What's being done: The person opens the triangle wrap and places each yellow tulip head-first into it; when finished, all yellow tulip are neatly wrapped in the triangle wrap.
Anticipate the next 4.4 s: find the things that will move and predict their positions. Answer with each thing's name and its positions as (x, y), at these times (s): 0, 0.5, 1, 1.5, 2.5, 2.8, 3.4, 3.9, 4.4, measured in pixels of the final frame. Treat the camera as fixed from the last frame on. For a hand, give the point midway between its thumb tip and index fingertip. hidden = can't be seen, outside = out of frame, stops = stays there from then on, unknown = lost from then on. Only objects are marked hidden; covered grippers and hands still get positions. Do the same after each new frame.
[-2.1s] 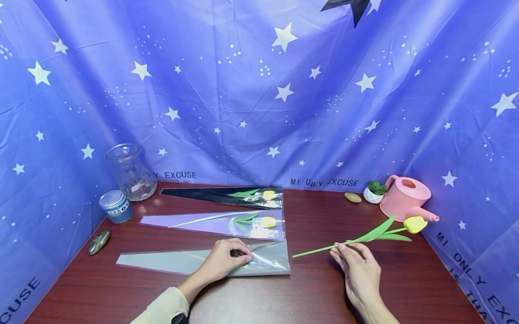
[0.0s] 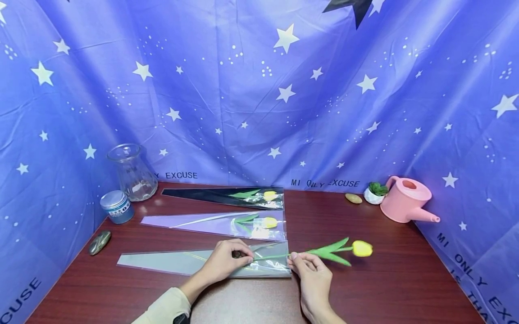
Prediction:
yellow tulip with green stem and leaves: (313, 253) (307, 259) (308, 259) (308, 259) (298, 258) (283, 257) (261, 258) stops
right hand: (298, 257) (348, 237) (356, 251) (350, 259) (336, 260) (323, 262) (299, 264) (306, 263) (315, 266)

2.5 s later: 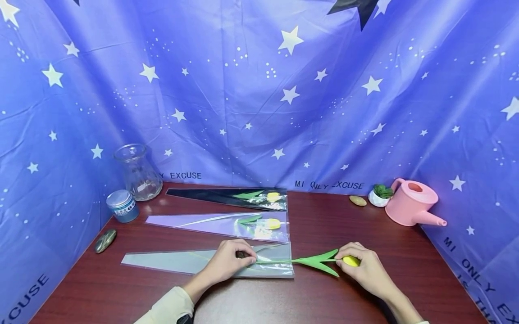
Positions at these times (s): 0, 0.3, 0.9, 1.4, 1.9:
yellow tulip with green stem and leaves: (301, 260) (286, 259) (264, 259) stops
right hand: (340, 263) (326, 264) (302, 265) (309, 265) (318, 268)

